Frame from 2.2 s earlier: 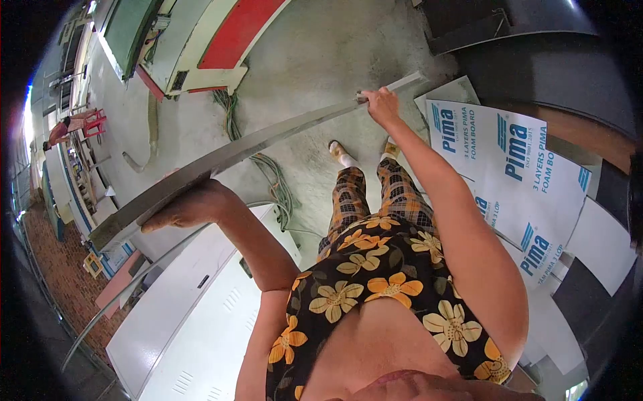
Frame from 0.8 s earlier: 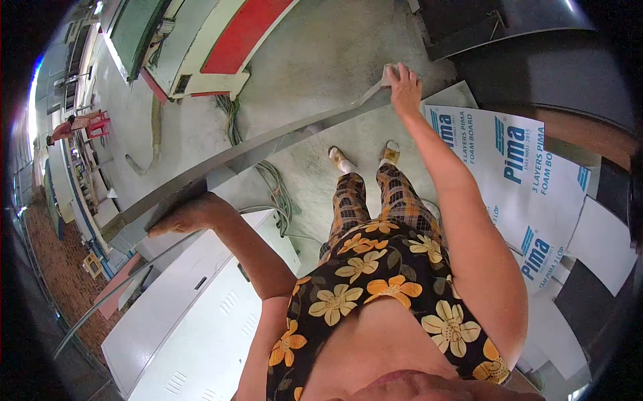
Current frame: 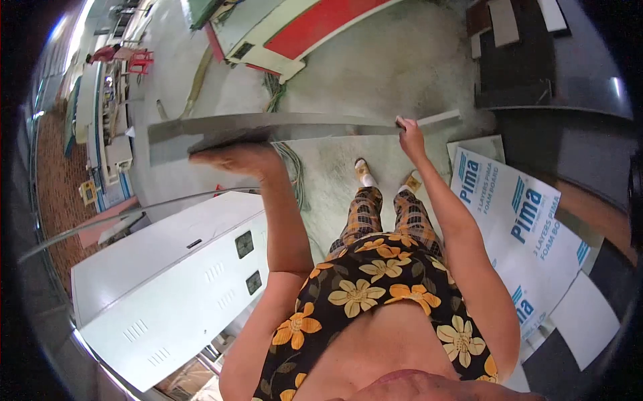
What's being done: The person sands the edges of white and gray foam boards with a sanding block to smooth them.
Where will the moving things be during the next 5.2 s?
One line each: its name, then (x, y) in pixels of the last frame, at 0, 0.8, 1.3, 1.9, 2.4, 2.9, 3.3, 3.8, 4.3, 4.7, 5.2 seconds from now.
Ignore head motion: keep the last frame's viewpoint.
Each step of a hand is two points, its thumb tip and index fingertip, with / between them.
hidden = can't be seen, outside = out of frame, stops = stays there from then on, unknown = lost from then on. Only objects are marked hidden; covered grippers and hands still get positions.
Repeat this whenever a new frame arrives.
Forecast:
dark gray L-shaped foam board: (327, 124) (366, 130) (337, 126) (337, 127) (350, 129) (341, 142) (354, 139) (355, 129) (358, 133) (363, 131) (360, 140)
folded sandpaper pad: (400, 122) (254, 97) (376, 116) (359, 112) (398, 128) (340, 109) (406, 123) (443, 101) (428, 102) (430, 102) (435, 103)
left hand: (191, 160)/(197, 133) (205, 115)/(191, 62) (186, 143)/(160, 105) (197, 130)/(198, 89) (221, 119)/(229, 93) (195, 158)/(227, 95) (182, 177)/(201, 123) (169, 178)/(185, 137) (165, 182)/(178, 156) (166, 180)/(174, 154) (161, 179)/(167, 157)
right hand: (407, 126)/(401, 114) (287, 144)/(259, 112) (372, 129)/(370, 115) (365, 131)/(362, 120) (397, 134)/(396, 132) (347, 133)/(344, 112) (406, 132)/(405, 124) (440, 107)/(440, 109) (434, 105)/(435, 105) (431, 112)/(429, 105) (438, 113)/(435, 106)

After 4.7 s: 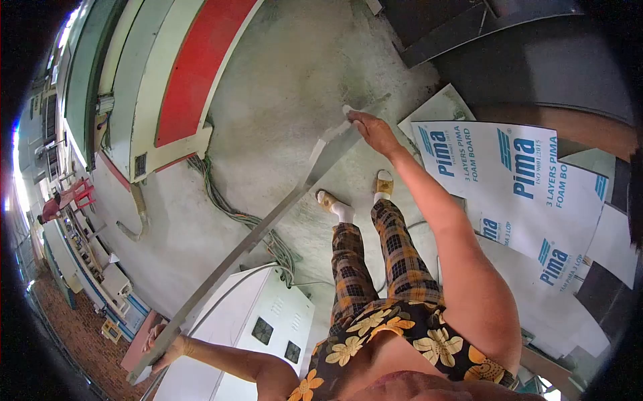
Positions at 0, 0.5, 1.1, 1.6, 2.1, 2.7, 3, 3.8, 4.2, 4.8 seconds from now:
dark gray L-shaped foam board: (293, 194) (300, 192) (303, 191) (284, 202) outside outside hidden (217, 291) (197, 238) (176, 212)
folded sandpaper pad: (350, 112) (358, 100) (360, 102) (300, 164) (323, 244) (470, 269) (423, 216) (320, 122) (291, 120) (257, 123)
left hand: (155, 371)/(143, 350) (151, 368)/(141, 351) (158, 367)/(148, 351) (152, 370)/(138, 340) outside/(111, 389) unknown
right hand: (358, 124)/(350, 116) (368, 111)/(360, 105) (364, 106)/(357, 100) (312, 174)/(303, 163) (337, 265)/(320, 240) (471, 285)/(473, 244) unknown

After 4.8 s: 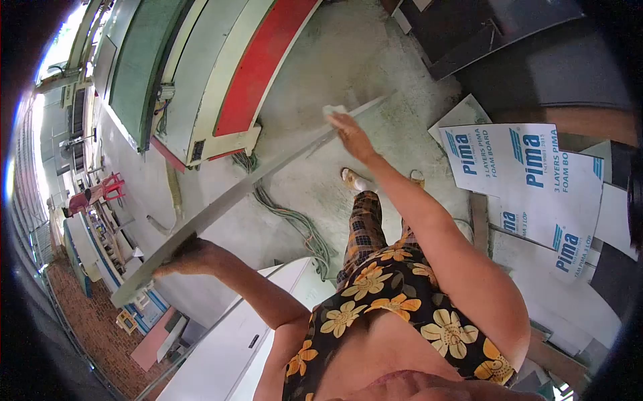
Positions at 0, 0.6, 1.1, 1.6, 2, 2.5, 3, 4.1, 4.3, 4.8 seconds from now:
dark gray L-shaped foam board: (276, 163) (248, 155) (269, 131) (293, 141) (321, 143) (334, 16) outside (217, 187) (231, 168) (228, 149)
folded sandpaper pad: (333, 112) (306, 116) (347, 112) (354, 113) (354, 104) (352, 79) outside (330, 98) (338, 96) (334, 50)
left hand: (153, 275)/(147, 249) (135, 247)/(137, 229) (132, 251)/(141, 220) (155, 278)/(157, 242) (204, 288)/(203, 272) (323, 225)/(328, 224) (80, 169)/(86, 146) (87, 276)/(83, 275) (116, 218)/(105, 238) (101, 173)/(98, 213)
right hand: (339, 131)/(329, 117) (312, 134)/(305, 117) (345, 101)/(347, 107) (347, 102)/(349, 109) (357, 105)/(363, 112) (358, 12)/(358, 16) outside/(308, 2) (327, 117)/(321, 101) (337, 109)/(332, 95) (338, 58)/(332, 53)

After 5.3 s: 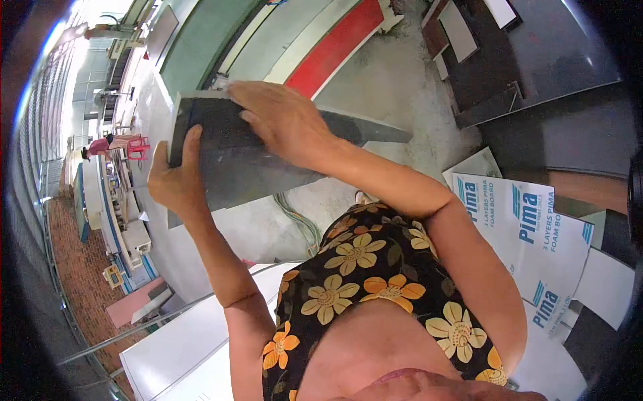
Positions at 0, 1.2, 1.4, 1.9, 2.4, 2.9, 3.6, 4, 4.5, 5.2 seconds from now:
dark gray L-shaped foam board: (281, 165) (269, 127) (259, 121) (262, 120) (253, 137) (257, 144) (245, 143) (252, 145) (260, 142) (271, 144)
folded sandpaper pad: (229, 89) (345, 100) (301, 74) (281, 59) (273, 135) (244, 135) (184, 23) outside outside (263, 0)
left hand: (199, 125)/(179, 149) (204, 100)/(178, 112) (205, 78)/(179, 91) (206, 50)/(199, 48) (201, 91)/(198, 41) (224, 126)/(202, 97) (223, 147)/(199, 119) (228, 153)/(201, 118) (209, 152)/(202, 129) (190, 156)/(187, 128)
right hand: (250, 119)/(237, 91) (356, 111)/(343, 99) (316, 86)/(300, 64) (293, 78)/(281, 50) (291, 150)/(272, 123) (264, 142)/(240, 122) (226, 29)/(184, 47) outside outside (253, 16)/(261, 3)

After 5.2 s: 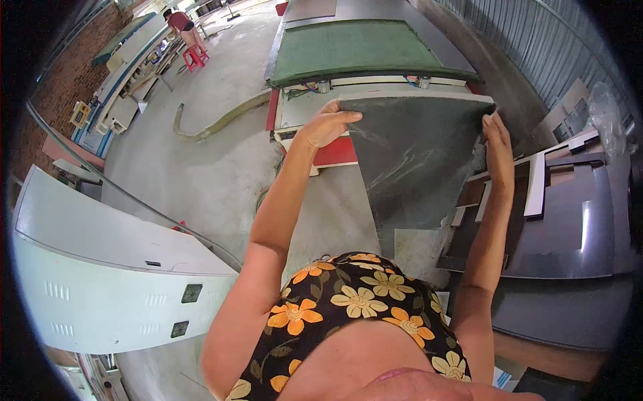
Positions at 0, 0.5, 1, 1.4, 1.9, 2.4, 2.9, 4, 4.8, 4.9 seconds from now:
dark gray L-shaped foam board: (414, 170) (402, 169) (406, 180) (407, 174) (391, 182) (388, 178) (386, 154) (393, 171) (439, 176) (436, 189)
folded sandpaper pad: (491, 116) (460, 133) (444, 139) (429, 149) (414, 116) (418, 111) (425, 145) (409, 221) (434, 200) (422, 217)
left hand: (360, 117)/(368, 101) (341, 113)/(345, 89) (440, 122)/(432, 86) (432, 116)/(408, 96) (394, 109)/(392, 89) (395, 108)/(390, 90) (405, 105)/(385, 93) (370, 82)/(360, 74) (439, 98)/(431, 96) (435, 102)/(429, 99)
right hand: (488, 119)/(483, 112) (461, 130)/(452, 132) (447, 132)/(442, 131) (433, 148)/(436, 146) (392, 121)/(441, 80) (399, 113)/(439, 80) (410, 156)/(435, 118) (404, 231)/(420, 209) (426, 210)/(440, 182) (414, 225)/(425, 202)

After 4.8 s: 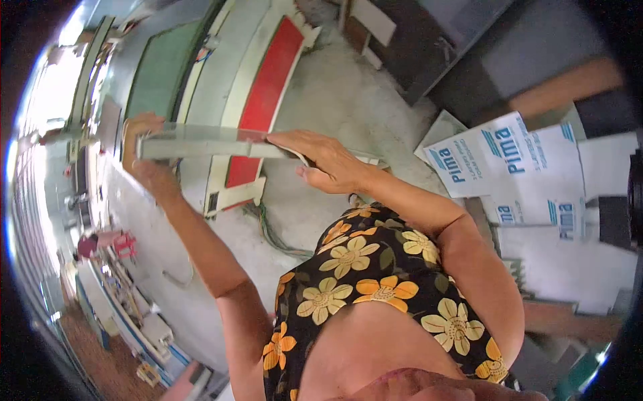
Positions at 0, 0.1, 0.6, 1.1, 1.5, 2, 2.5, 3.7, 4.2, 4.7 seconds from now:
dark gray L-shaped foam board: (256, 149) (269, 155) (289, 155) (321, 165) (397, 134) (492, 149) (566, 172) (561, 68) (556, 62) (554, 62)
folded sandpaper pad: (293, 153) (318, 161) (376, 154) (368, 209) (488, 218) (559, 230) (592, 246) (603, 106) (600, 97) (603, 104)
left hand: (134, 167)/(157, 126) (136, 180)/(159, 133) (140, 170)/(152, 150) (326, 255)/(259, 199) (241, 156)/(195, 127) (509, 130)/(502, 103) (601, 145)/(599, 129) (541, 40)/(530, 21) (450, 52)/(443, 49) (382, 83)/(380, 83)
right hand: (301, 171)/(274, 136) (321, 177)/(303, 147) (376, 163)/(373, 154) (331, 220)/(354, 186) (464, 211)/(471, 209) (555, 215)/(559, 210) (595, 232)/(593, 231) (600, 92)/(597, 96) (599, 84)/(594, 87) (604, 91)/(599, 95)

